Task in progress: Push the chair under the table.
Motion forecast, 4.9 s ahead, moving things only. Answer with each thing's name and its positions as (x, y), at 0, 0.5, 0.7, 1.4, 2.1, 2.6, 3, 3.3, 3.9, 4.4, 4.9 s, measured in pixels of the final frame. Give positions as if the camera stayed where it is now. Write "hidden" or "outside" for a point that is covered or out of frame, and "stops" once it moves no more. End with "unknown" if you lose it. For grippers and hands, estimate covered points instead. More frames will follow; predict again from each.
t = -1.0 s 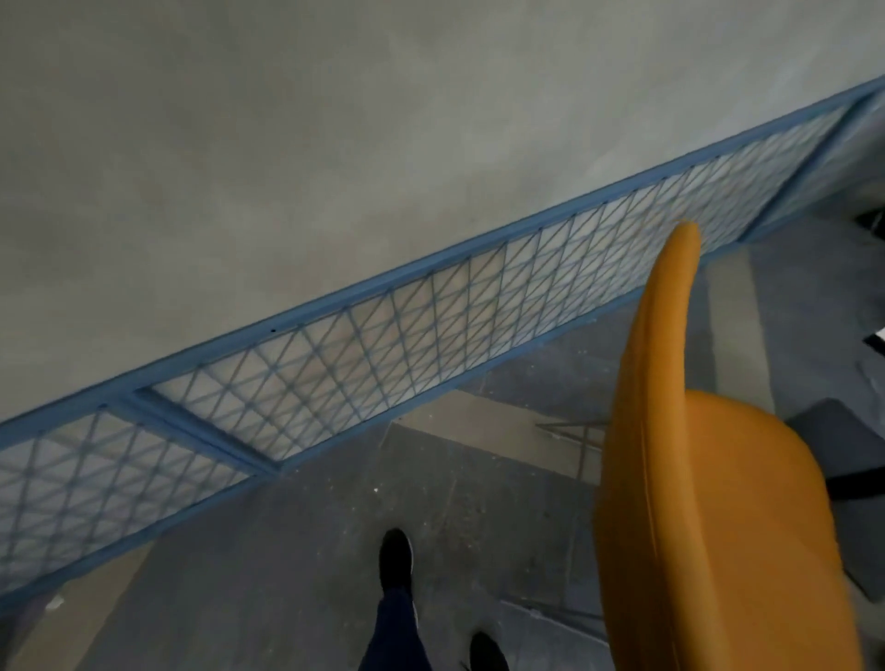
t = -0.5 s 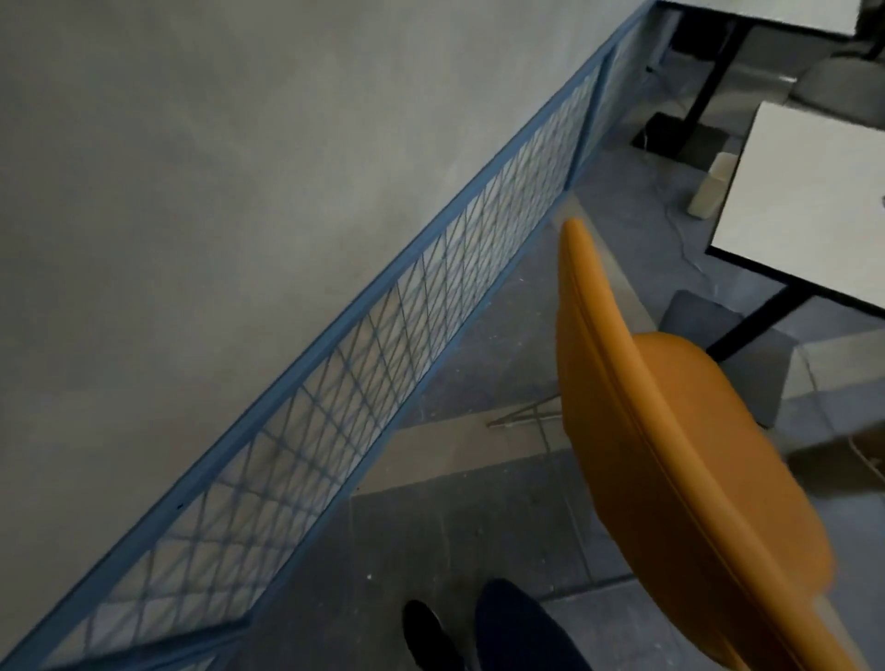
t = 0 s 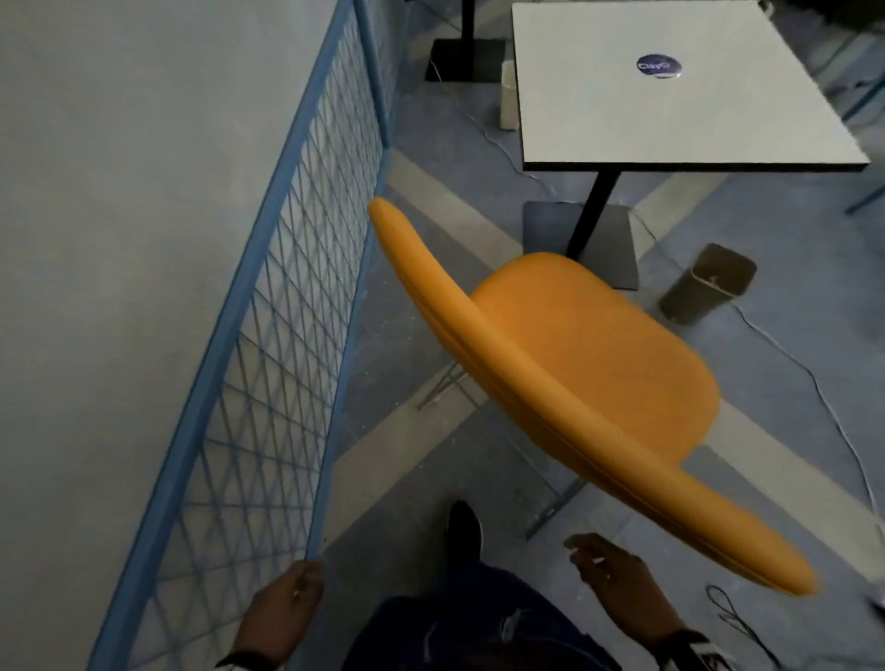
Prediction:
orange padded chair: (567, 394) (567, 394) (567, 394) (539, 356) (584, 383) (642, 378) (678, 340) (704, 311) (732, 252) (720, 201) (709, 193)

